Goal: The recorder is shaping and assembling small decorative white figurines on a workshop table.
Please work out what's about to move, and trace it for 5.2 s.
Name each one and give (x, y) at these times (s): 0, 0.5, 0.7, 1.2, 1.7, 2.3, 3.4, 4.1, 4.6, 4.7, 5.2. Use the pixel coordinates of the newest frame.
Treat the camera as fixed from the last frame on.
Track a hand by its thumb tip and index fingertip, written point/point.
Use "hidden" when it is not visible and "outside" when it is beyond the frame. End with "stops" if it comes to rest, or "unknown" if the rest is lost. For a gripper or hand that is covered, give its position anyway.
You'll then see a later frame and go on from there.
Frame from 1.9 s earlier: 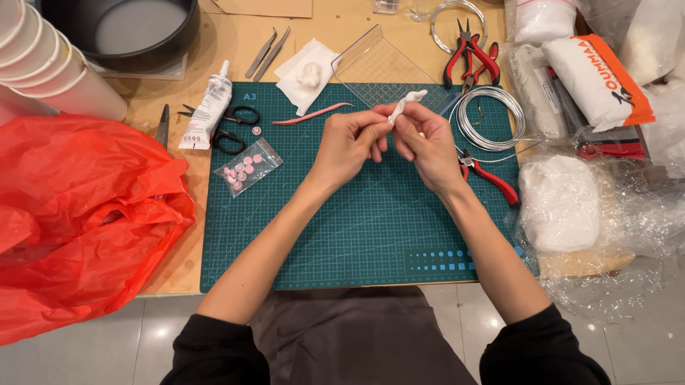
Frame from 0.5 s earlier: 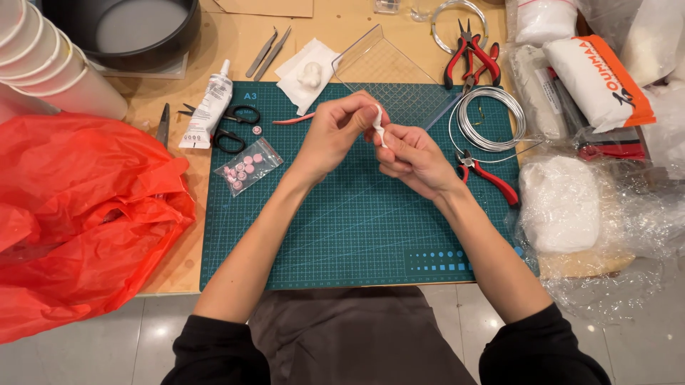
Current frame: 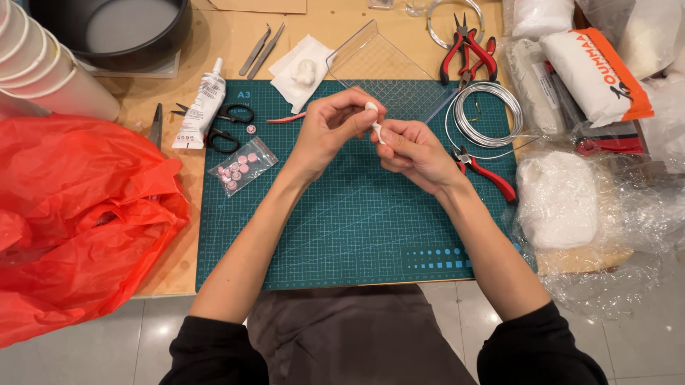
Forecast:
white clay strip: (376, 121) (368, 124) (368, 127) (369, 128) (361, 120) (371, 118) (373, 107) (362, 112) (371, 106) (374, 106) (381, 100)
left hand: (373, 113)/(377, 114) (355, 104)/(371, 107) (359, 114)/(371, 110) (361, 114)/(373, 113) (357, 107)/(362, 115) (370, 106)/(372, 118) (380, 116)/(389, 122) (357, 98)/(371, 105) (372, 107)/(380, 115) (374, 105)/(382, 118) (379, 114)/(390, 116)
right hand: (386, 132)/(374, 141) (383, 134)/(372, 146) (384, 137)/(375, 149) (384, 138)/(376, 150) (379, 137)/(360, 142) (380, 134)/(371, 146) (385, 128)/(379, 141) (372, 141)/(355, 149) (377, 137)/(368, 148) (378, 137)/(370, 147) (386, 127)/(376, 139)

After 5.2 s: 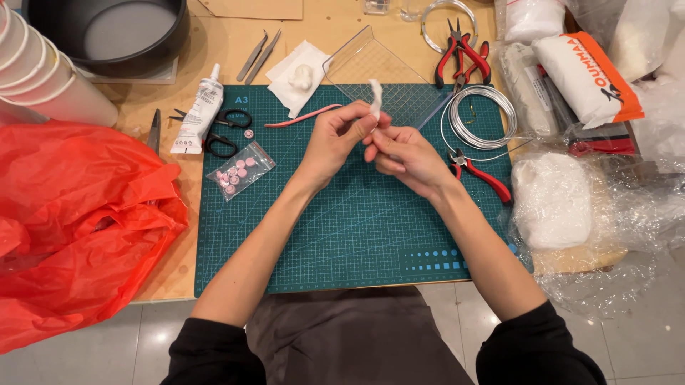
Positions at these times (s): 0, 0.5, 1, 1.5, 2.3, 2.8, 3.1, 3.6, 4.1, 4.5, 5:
white clay strip: (376, 105) (385, 117) (393, 103) (400, 104) (398, 106) (400, 106) (400, 105) (398, 108) (405, 105) (369, 112) (369, 121)
left hand: (374, 119)/(385, 120) (378, 129)/(387, 142) (375, 118)/(387, 125) (385, 124)/(381, 105) (378, 115)/(396, 122) (375, 121)/(384, 126) (374, 122)/(385, 130) (375, 129)/(382, 138) (377, 121)/(386, 134) (349, 110)/(352, 103) (361, 105)/(372, 104)
right hand: (381, 132)/(371, 144) (386, 123)/(374, 118) (386, 117)/(373, 111) (391, 115)/(386, 113) (392, 113)/(387, 112) (388, 115)/(386, 109) (391, 113)/(388, 108) (388, 117)/(384, 113) (395, 113)/(393, 105) (388, 119)/(375, 115) (374, 131)/(359, 142)

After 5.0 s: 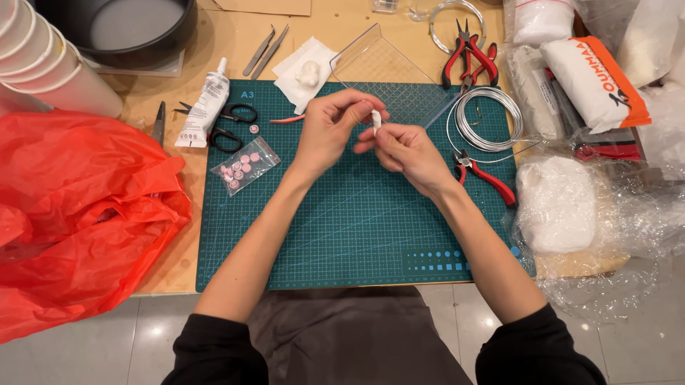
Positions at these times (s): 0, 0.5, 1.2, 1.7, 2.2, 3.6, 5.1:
white clay strip: (376, 120) (374, 131) (373, 141) (369, 135) (368, 133) (369, 140) (371, 119)
left hand: (369, 103)/(379, 102) (377, 118)/(380, 119) (369, 110)/(376, 124) (367, 117)/(370, 134) (362, 103)/(367, 117) (363, 124)/(379, 137) (378, 125)/(382, 118)
right hand: (380, 130)/(364, 141) (378, 135)/(362, 147) (377, 134)/(360, 146) (377, 137)/(364, 154) (376, 134)/(353, 132) (380, 145)/(360, 163) (376, 131)/(361, 133)

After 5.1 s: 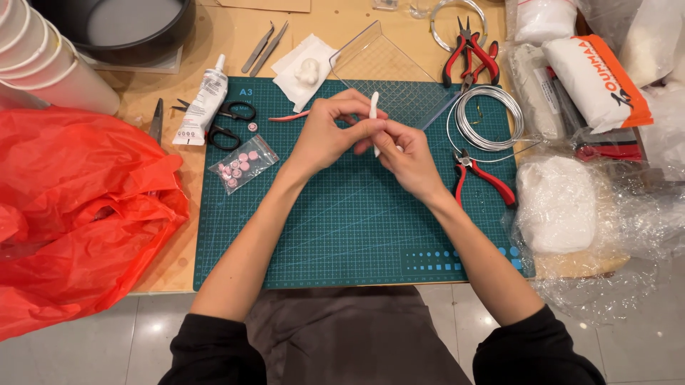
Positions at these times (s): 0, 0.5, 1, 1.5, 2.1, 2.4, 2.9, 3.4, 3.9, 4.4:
white clay strip: (374, 118) (373, 119) (369, 107) (366, 103) (365, 103) (368, 103) (369, 103) (373, 108) (377, 116) (379, 134)
left hand: (381, 124)/(384, 117) (371, 108)/(382, 118) (374, 110)/(381, 121) (370, 103)/(372, 110) (377, 116)/(377, 116) (374, 109)/(379, 114) (375, 105)/(389, 120) (378, 109)/(384, 120) (376, 107)/(383, 109) (383, 122)/(384, 139)
right hand: (378, 129)/(362, 132) (387, 126)/(363, 135) (382, 124)/(376, 140) (376, 126)/(365, 135) (376, 128)/(363, 141) (378, 126)/(366, 136) (376, 127)/(361, 128) (374, 127)/(361, 135) (381, 124)/(367, 122) (391, 119)/(374, 119)

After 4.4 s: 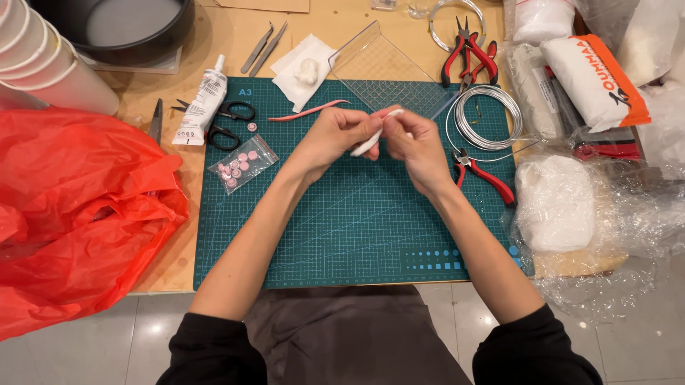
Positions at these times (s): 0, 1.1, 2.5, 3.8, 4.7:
white clay strip: (376, 135) (408, 110) (400, 107) stops
left hand: (379, 123)/(380, 140) (385, 133)/(394, 121) (374, 119)/(386, 119) (379, 119)/(387, 108) (379, 119)/(378, 109)
right hand: (387, 120)/(370, 120) (423, 102)/(401, 101) (397, 111)/(391, 97) (404, 109)/(389, 116) (404, 107)/(384, 116)

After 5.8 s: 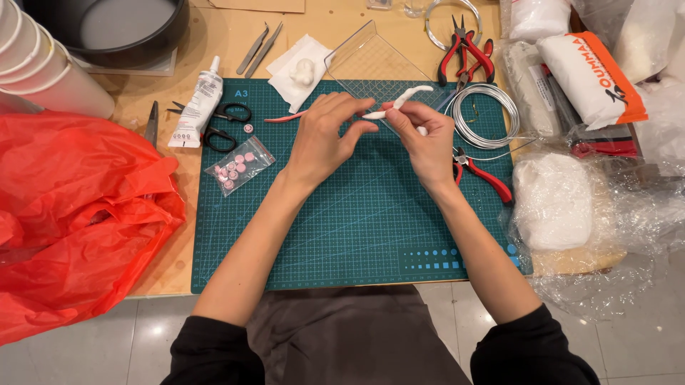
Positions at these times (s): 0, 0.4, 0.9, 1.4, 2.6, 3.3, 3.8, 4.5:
white clay strip: (397, 104) (393, 105) (396, 104) (396, 102) (375, 113) (367, 130) (372, 137) (371, 136)
small white clay lump: (422, 130) (419, 132) hidden hidden hidden (394, 161) hidden hidden
left hand: (374, 127)/(370, 102) (373, 126)/(372, 113) (368, 114)/(376, 107) (382, 129)/(380, 119) (370, 115)/(374, 104) (362, 113)/(370, 118) (369, 115)/(381, 128) (370, 116)/(381, 128)
right hand: (392, 113)/(386, 107) (387, 118)/(383, 111) (398, 109)/(386, 111) (397, 112)/(385, 116) (376, 128)/(359, 137) (377, 137)/(353, 142) (379, 138)/(362, 144) (378, 137)/(363, 145)

